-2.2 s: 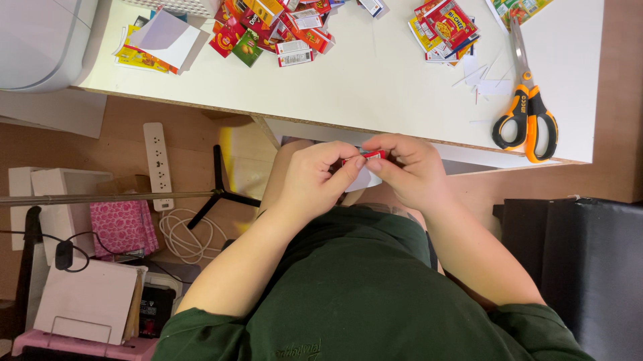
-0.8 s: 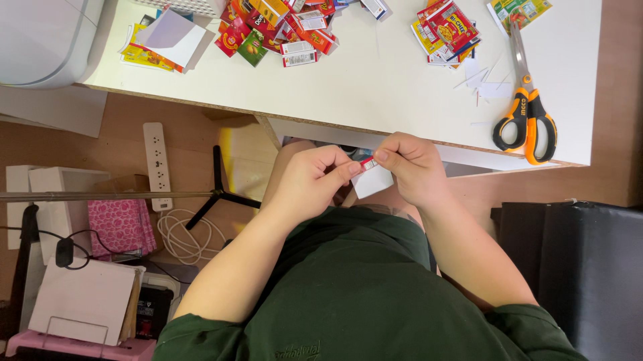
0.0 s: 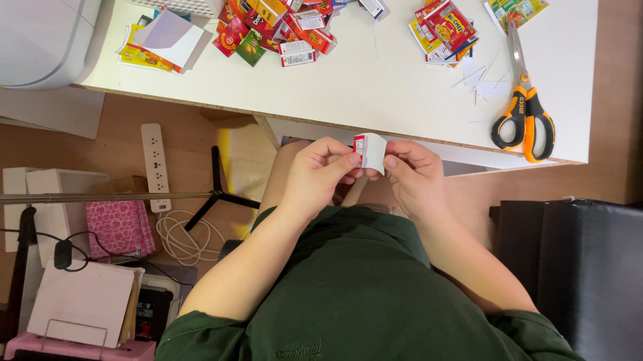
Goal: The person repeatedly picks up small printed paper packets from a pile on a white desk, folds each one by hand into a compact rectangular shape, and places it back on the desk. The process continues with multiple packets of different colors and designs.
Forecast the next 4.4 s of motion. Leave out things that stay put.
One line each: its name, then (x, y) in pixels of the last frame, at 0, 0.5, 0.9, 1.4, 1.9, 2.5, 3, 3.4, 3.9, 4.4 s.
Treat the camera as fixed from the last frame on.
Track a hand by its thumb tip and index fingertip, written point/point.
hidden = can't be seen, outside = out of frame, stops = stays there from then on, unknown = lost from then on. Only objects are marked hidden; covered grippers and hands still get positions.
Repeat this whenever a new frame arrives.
small red printed paper packet: (370, 152) (374, 166) (374, 173) (375, 176) (378, 177) (373, 178) (372, 179) (371, 181) stops
left hand: (358, 156)/(354, 156) (370, 172)/(367, 163) (370, 181)/(367, 173) (367, 175)/(366, 176) (373, 181)/(371, 183) (364, 173)/(364, 177) (364, 179)/(363, 180) (363, 181)/(360, 185) stops
right hand: (384, 158)/(383, 147) (376, 168)/(378, 146) (370, 183)/(375, 153) (383, 171)/(377, 155) (386, 168)/(384, 151) (370, 207)/(377, 149) (365, 205)/(377, 152) (366, 208)/(373, 156) (361, 208)/(367, 157) (360, 210)/(365, 158)

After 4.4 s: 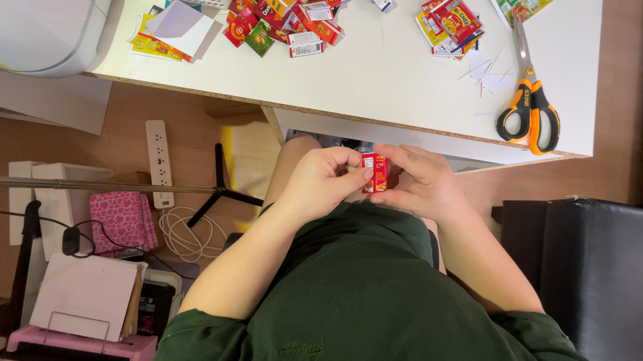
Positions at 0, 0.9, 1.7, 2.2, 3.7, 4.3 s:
small red printed paper packet: (375, 172) (374, 169) (371, 166) (379, 168) (359, 153) (323, 8)
left hand: (366, 171)/(364, 177) (366, 168)/(361, 177) (364, 166)/(359, 170) (375, 180)/(371, 191) (352, 153)/(352, 135) (305, 28)/(310, 12)
right hand: (367, 200)/(373, 149) (379, 160)/(384, 181) (382, 168)/(382, 187) (381, 162)/(377, 173) (374, 153)/(367, 151) (456, 31)/(479, 12)

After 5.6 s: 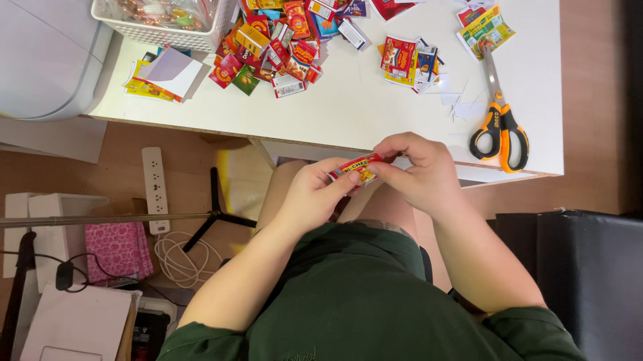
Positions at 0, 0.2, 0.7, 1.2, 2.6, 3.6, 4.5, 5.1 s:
red and yellow Ri-Chee paper packet: (357, 169) (349, 155) (359, 162) (361, 177) (364, 186) (357, 196) (359, 196) (353, 173)
left hand: (358, 172)/(362, 168) (343, 161)/(346, 160) (345, 159)/(360, 181) (366, 184)/(344, 154) (362, 186)/(359, 174) (350, 181)/(353, 190) (345, 176)/(346, 189) (339, 170)/(341, 165)
right hand: (372, 169)/(378, 150) (368, 164)/(378, 148) (352, 190)/(365, 156) (366, 193)/(368, 166) (376, 177)/(371, 173) (358, 183)/(358, 186) (373, 176)/(372, 185) (380, 168)/(373, 162)

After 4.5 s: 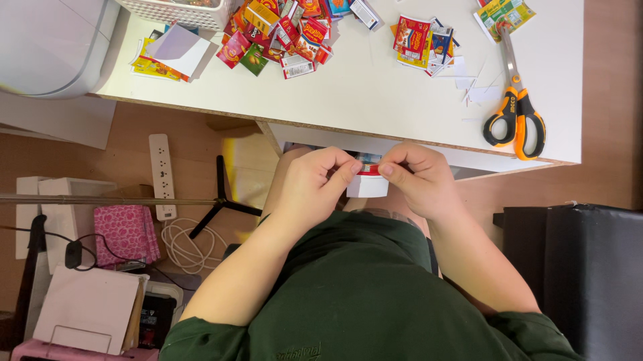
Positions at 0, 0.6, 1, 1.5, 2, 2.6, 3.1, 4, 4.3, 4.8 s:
red and yellow Ri-Chee paper packet: (368, 180) (363, 157) (364, 151) (357, 158) (360, 165) (364, 170) (364, 172) stops
left hand: (354, 160)/(355, 174) (348, 155)/(349, 149) (347, 158)/(352, 168) (349, 157)/(352, 157) (354, 160)/(358, 165) (362, 165)/(362, 169) (361, 167)/(363, 168) (365, 167)/(366, 171) stops
right hand: (382, 162)/(381, 171) (390, 154)/(382, 148) (382, 157)/(393, 153) (372, 169)/(367, 162) (365, 172)/(368, 156) (366, 178)/(366, 161) (369, 175)/(368, 163) (372, 174)/(373, 161) (373, 173)/(376, 154) (369, 177)/(375, 153)

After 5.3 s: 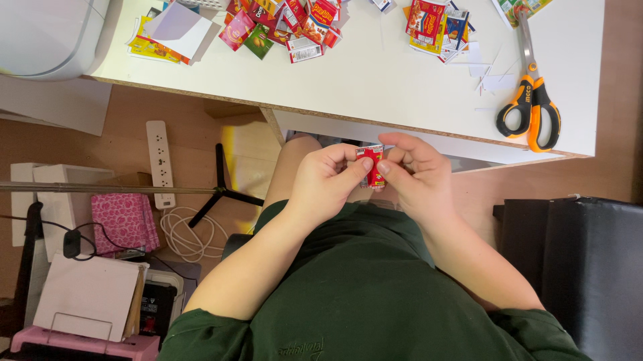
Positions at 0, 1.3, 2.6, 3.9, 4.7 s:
red and yellow Ri-Chee paper packet: (371, 165) (366, 163) (357, 175) (358, 106) outside
left hand: (372, 160)/(373, 160) (367, 154)/(368, 158) (370, 167)/(367, 166) (346, 104)/(346, 99) (300, 10)/outside
right hand: (376, 163)/(380, 140) (377, 163)/(376, 184) (368, 169)/(373, 179) (396, 83)/(398, 71) (421, 39)/outside

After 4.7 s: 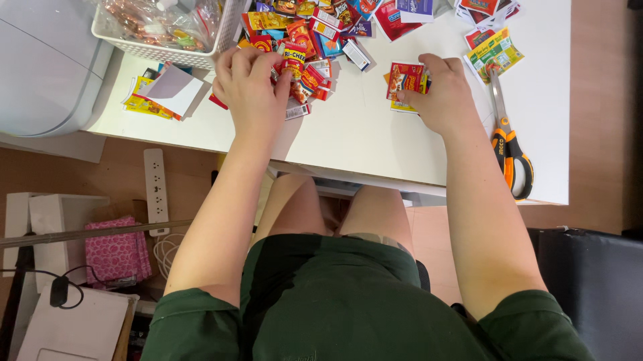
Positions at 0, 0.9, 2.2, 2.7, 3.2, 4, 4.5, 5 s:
red spaghetti paper packet: (406, 81) (379, 163) (354, 192) (360, 207) (360, 211) (359, 219) (355, 223) (353, 230)
left hand: (286, 72)/(278, 60) (309, 138)/(310, 129) (354, 206)/(354, 190) (359, 214)/(355, 188) (363, 216)/(359, 195) (356, 210)/(356, 206) (351, 210)/(353, 210) (349, 210)/(355, 218)
right hand: (401, 95)/(421, 59) (369, 177)/(389, 140) (347, 214)/(371, 170) (358, 220)/(361, 198) (364, 216)/(364, 201) (367, 213)/(368, 204) (364, 216)/(367, 209) (358, 213)/(360, 219)

